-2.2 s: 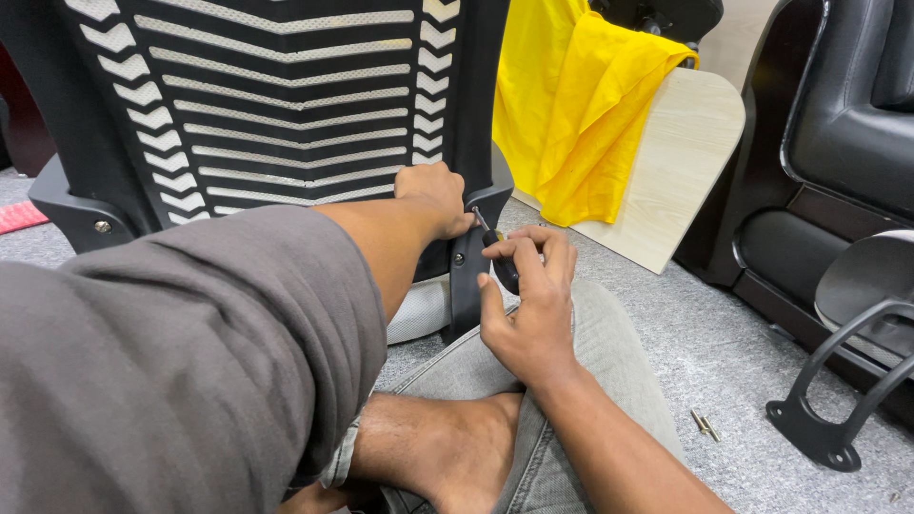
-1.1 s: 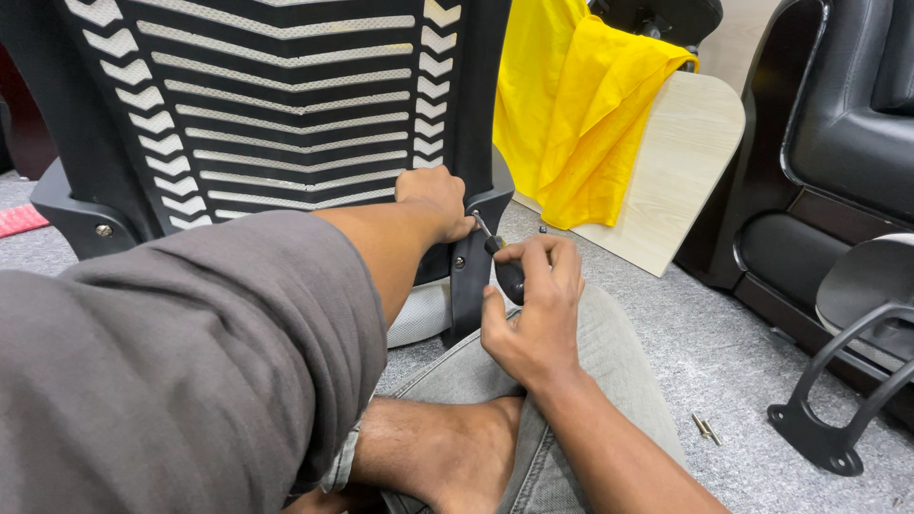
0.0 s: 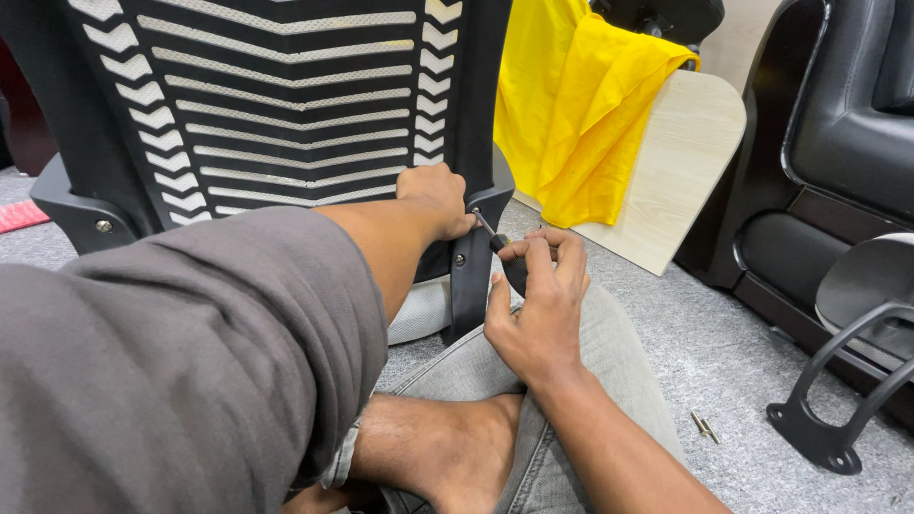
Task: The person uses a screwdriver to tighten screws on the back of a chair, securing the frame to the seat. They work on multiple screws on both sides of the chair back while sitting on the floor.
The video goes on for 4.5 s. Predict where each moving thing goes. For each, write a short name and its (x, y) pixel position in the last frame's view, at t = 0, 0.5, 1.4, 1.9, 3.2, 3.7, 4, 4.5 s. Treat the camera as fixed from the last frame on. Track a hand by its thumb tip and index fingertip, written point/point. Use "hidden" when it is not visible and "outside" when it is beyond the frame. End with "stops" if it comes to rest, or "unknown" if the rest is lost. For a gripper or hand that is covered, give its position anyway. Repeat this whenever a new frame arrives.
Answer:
right hand: (505, 282)/(508, 257) (502, 288)/(507, 260) (502, 284)/(495, 256) (513, 285)/(502, 261) (519, 302)/(498, 271) (495, 271)/(500, 255) (486, 266)/(493, 248) (494, 288)/(497, 257)

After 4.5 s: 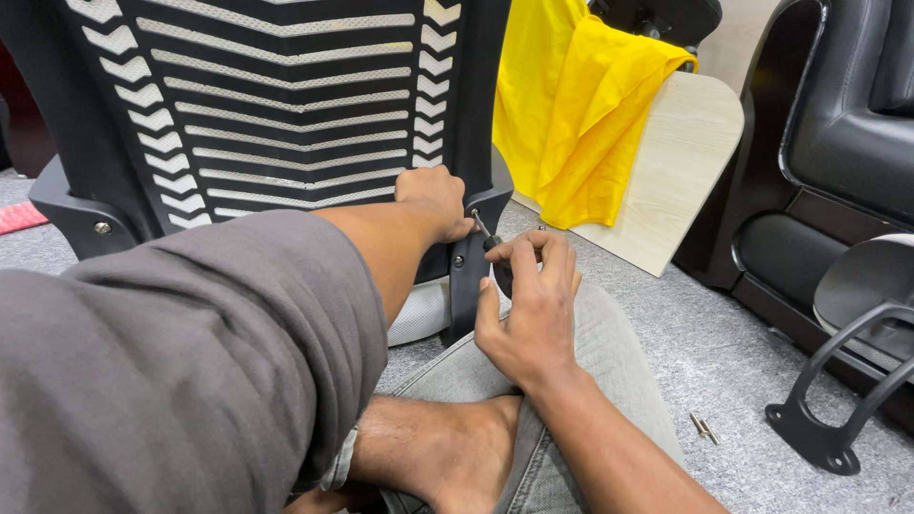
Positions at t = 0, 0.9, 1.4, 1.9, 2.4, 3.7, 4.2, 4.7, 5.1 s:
right hand: (493, 289)/(497, 259) (491, 279)/(496, 245) (494, 289)/(485, 249) (502, 286)/(484, 250) (496, 280)/(486, 253) (499, 280)/(506, 256) (495, 270)/(500, 252) (495, 285)/(494, 256) (511, 300)/(484, 264)

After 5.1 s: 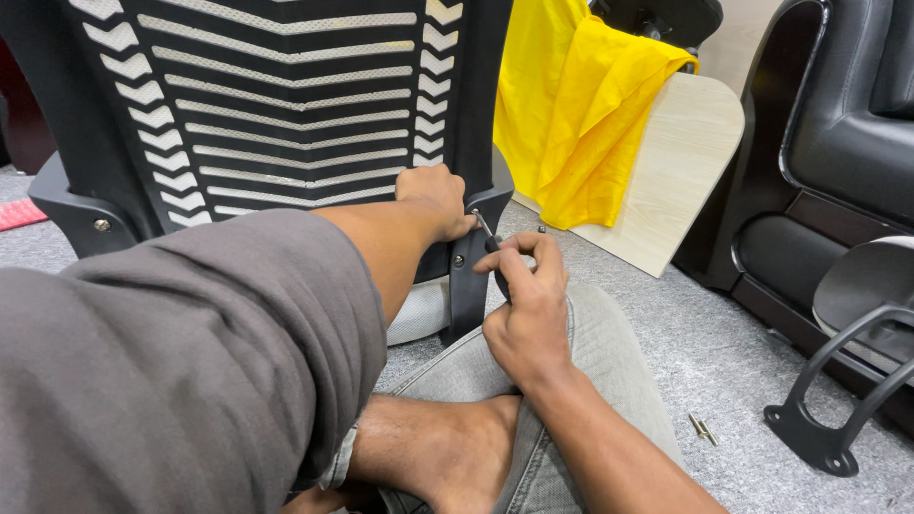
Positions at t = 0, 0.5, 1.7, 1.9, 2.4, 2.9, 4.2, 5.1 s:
black-handled screwdriver: (494, 250) (491, 251) (498, 249) (492, 253) (499, 251) (495, 252) (493, 252) (511, 262)
right hand: (511, 300)/(484, 263) (512, 306)/(483, 279) (504, 286)/(498, 265) (508, 301)/(489, 272) (507, 294)/(499, 275) (514, 298)/(493, 284) (511, 310)/(493, 273) (510, 286)/(525, 267)

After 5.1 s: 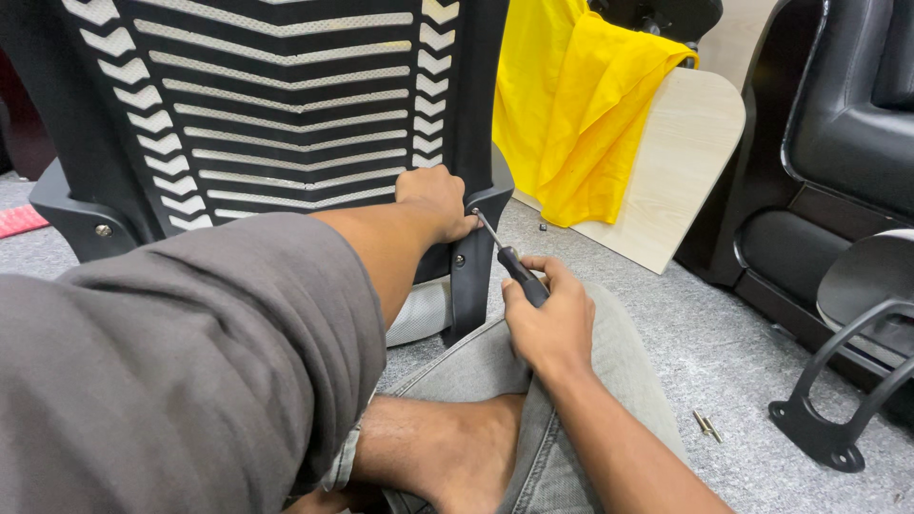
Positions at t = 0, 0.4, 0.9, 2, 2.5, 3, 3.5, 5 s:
black-handled screwdriver: (511, 261) (513, 264) (529, 257) (512, 264) (532, 225) (530, 220) (511, 211) (525, 223)
right hand: (511, 285)/(525, 266) (527, 311)/(524, 264) (525, 294)/(545, 266) (522, 305)/(531, 272) (522, 255)/(521, 244) (494, 230)/(500, 236) (473, 215)/(485, 231) (485, 229)/(492, 237)

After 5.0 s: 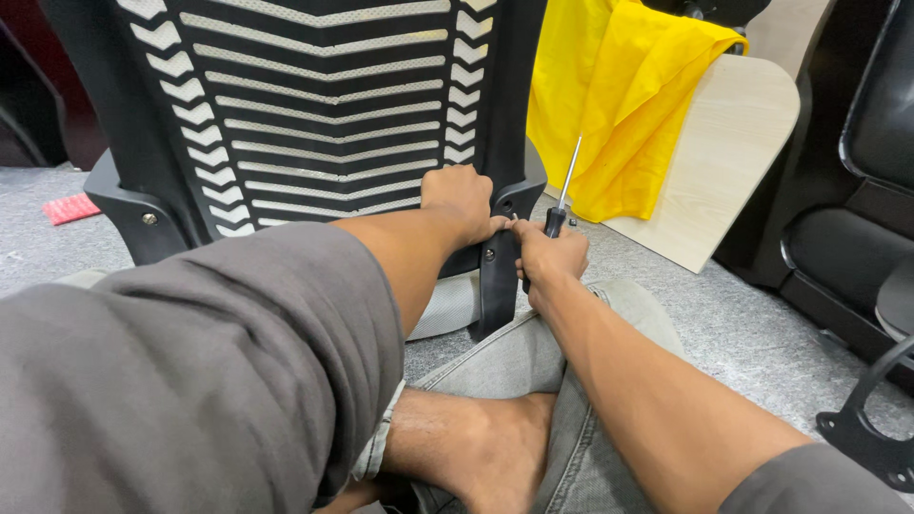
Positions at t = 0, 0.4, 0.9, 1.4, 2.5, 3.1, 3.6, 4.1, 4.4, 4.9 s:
black-handled screwdriver: (556, 218) (615, 201) (732, 248) (779, 385) (739, 373) (633, 250) (569, 258) (564, 258) (565, 258) (557, 264)
metal screw: (513, 218) (569, 205) (678, 245) (733, 387) hidden hidden hidden hidden hidden (731, 423)
left hand: (510, 229)/(473, 204) (508, 228)/(472, 203) (506, 227)/(463, 216) (500, 229)/(449, 214) (489, 245)/(449, 196) (487, 264)/(452, 200) (480, 302)/(449, 224) (485, 283)/(441, 228) (491, 282)/(444, 233) (490, 293)/(448, 244)
right hand: (514, 224)/(522, 232) (569, 210)/(576, 225) (679, 254)/(684, 269) (736, 396)/(752, 411) (724, 384)/(722, 407) (621, 265)/(611, 268) (558, 272)/(554, 291) (557, 283)/(547, 283) (559, 282)/(548, 280) (548, 275)/(541, 287)

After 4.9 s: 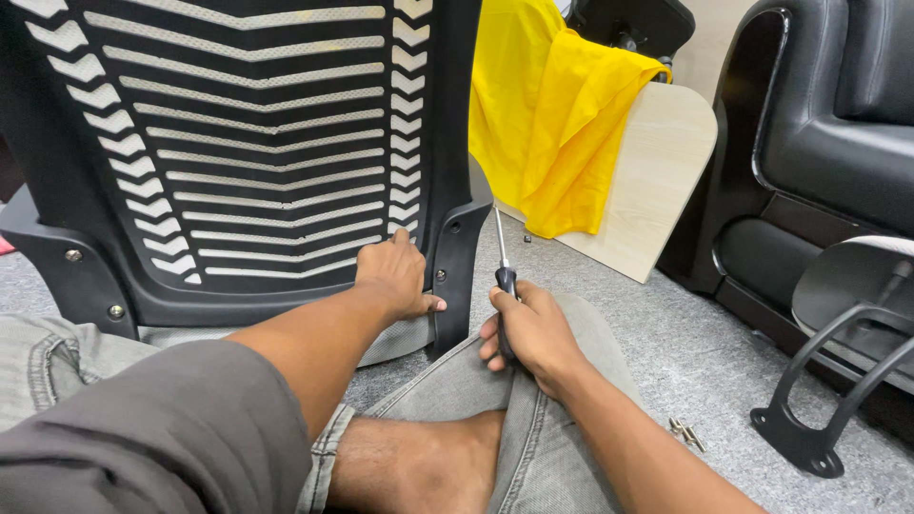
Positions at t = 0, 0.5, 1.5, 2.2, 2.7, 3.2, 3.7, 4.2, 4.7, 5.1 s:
black-handled screwdriver: (506, 281) (469, 311) (467, 314) (459, 309) (462, 308) (474, 316) (463, 308) (483, 308) (469, 313) (456, 305)
left hand: (445, 312)/(401, 265) (454, 297)/(405, 263) stops
right hand: (497, 292)/(493, 303) (476, 329)/(470, 339) (472, 337)/(472, 331) (465, 323)/(456, 339) (469, 326)/(464, 320) (473, 312)/(462, 303) (461, 322)/(453, 325) (491, 296)/(469, 298) (469, 304)/(468, 304) (460, 323)/(458, 322)

